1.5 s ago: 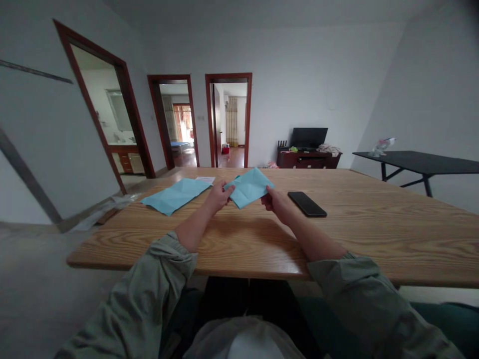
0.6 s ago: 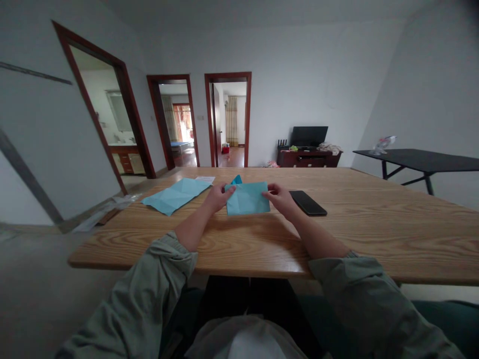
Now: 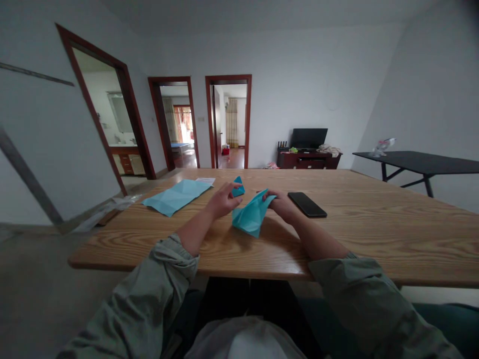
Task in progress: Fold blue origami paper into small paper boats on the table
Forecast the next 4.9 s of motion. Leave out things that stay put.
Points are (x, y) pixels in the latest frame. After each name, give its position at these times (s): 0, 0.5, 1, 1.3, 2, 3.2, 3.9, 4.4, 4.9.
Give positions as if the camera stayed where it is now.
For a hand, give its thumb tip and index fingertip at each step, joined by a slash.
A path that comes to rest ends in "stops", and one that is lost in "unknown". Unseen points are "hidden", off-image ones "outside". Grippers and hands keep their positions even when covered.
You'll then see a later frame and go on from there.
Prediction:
light blue origami paper: (252, 212) (255, 224) (253, 213) (258, 213) (253, 214) (250, 220) stops
left hand: (242, 199)/(242, 187) (266, 216)/(267, 210) (242, 200)/(240, 202) (245, 206)/(240, 208) unknown
right hand: (263, 202)/(263, 202) (265, 207)/(259, 208) (266, 198)/(261, 201) (270, 192)/(265, 196) (269, 214)/(264, 205) (262, 219)/(251, 216) (255, 218)/(251, 206) (259, 218)/(249, 208) (255, 216)/(251, 205)

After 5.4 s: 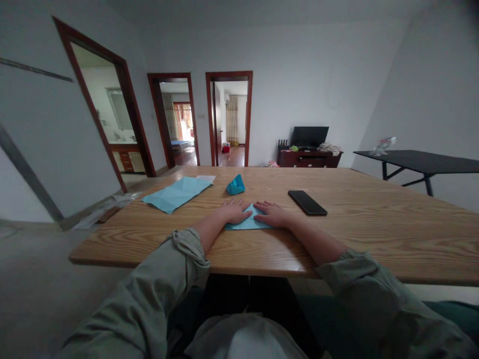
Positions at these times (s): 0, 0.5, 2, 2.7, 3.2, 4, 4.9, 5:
light blue origami paper: (250, 218) (252, 220) (251, 219) (251, 219) (250, 218) (251, 218) (253, 195) (253, 193)
left hand: (254, 212)/(251, 203) (246, 237)/(253, 214) (237, 222)/(229, 219) (235, 219)/(229, 213) (237, 222)/(230, 215) (240, 222)/(235, 214) (241, 200)/(237, 199) (241, 195)/(236, 194)
right hand: (255, 218)/(253, 204) (262, 234)/(254, 209) (265, 220)/(270, 218) (266, 217)/(274, 218) (264, 219)/(269, 213) (259, 222)/(261, 204) (265, 201)/(264, 199) (268, 198)/(266, 197)

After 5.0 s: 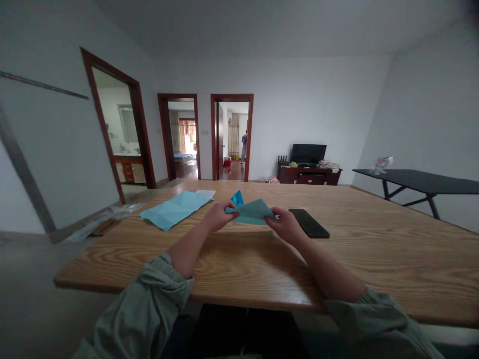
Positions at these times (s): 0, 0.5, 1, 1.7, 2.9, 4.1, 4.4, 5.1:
light blue origami paper: (252, 212) (248, 207) (249, 203) (252, 205) (253, 206) (257, 224) stops
left hand: (239, 215)/(234, 213) (233, 201)/(222, 192) (229, 197)/(222, 194) (233, 201)/(229, 196) (233, 204)/(226, 202) (238, 207)/(237, 203) (239, 210)/(238, 207) (241, 213)/(239, 215)
right hand: (267, 219)/(265, 218) (270, 212)/(272, 207) (273, 208)/(279, 205) (276, 207)/(277, 203) (279, 205)/(280, 203) (266, 225)/(261, 222) (266, 224)/(261, 222) (268, 220)/(265, 214)

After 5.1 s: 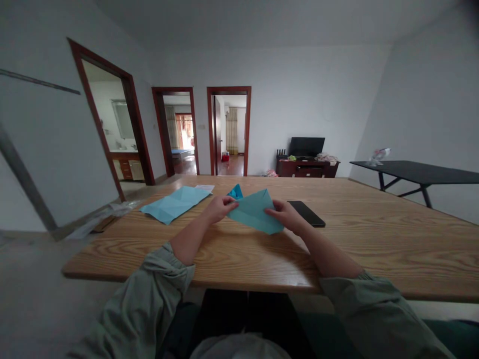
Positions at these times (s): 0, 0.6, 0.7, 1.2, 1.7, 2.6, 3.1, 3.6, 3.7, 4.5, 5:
light blue origami paper: (257, 212) (251, 193) (251, 193) (252, 194) stops
left hand: (239, 204)/(238, 207) (233, 194)/(232, 194) (233, 193)/(232, 194) (234, 195)/(233, 195) (232, 194)/(231, 194) (233, 195)/(232, 196) (233, 197)/(230, 202) (234, 197)/(231, 201) (235, 197)/(231, 202) (237, 202)/(236, 205) (237, 198)/(233, 199)
right hand: (266, 210)/(263, 205) (273, 198)/(281, 190) (275, 197)/(281, 189) (277, 195)/(281, 193) (273, 198)/(274, 196) (272, 199)/(269, 201) (272, 198)/(270, 200) (272, 198)/(271, 202) (272, 198)/(271, 202) (269, 204)/(268, 205) (270, 203)/(271, 202)

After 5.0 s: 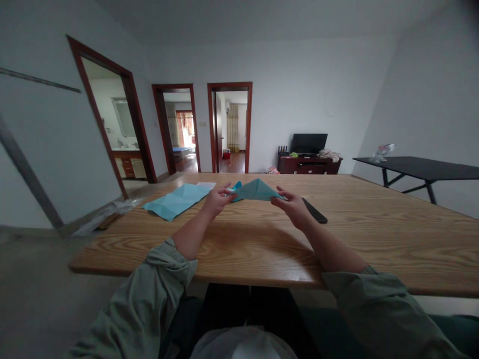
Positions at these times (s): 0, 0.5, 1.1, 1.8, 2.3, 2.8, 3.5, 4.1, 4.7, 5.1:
left hand: (239, 195)/(235, 196) (238, 193)/(234, 196) (237, 193)/(233, 197) (238, 194)/(234, 197) (236, 191)/(234, 195) (235, 191)/(230, 185) (236, 192)/(231, 190) (235, 191)/(230, 190) (236, 191)/(232, 187) (238, 193)/(234, 192)

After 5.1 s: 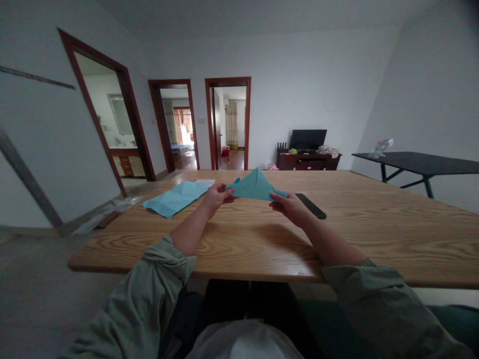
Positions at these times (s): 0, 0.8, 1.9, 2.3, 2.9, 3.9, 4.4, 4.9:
light blue origami paper: (256, 186) (252, 183) (253, 190) (252, 190) (250, 201) (260, 208) stops
left hand: (236, 190)/(233, 188) (234, 190)/(227, 187) (237, 192)/(235, 190) (239, 197)/(237, 199) (239, 209)/(233, 211) (242, 211)/(246, 207) (242, 210)/(245, 208) (241, 212)/(244, 212)
right hand: (271, 195)/(272, 197) (275, 192)/(279, 190) (270, 196)/(267, 198) (273, 194)/(271, 195) (268, 205)/(270, 211) (268, 203)/(265, 204) stops

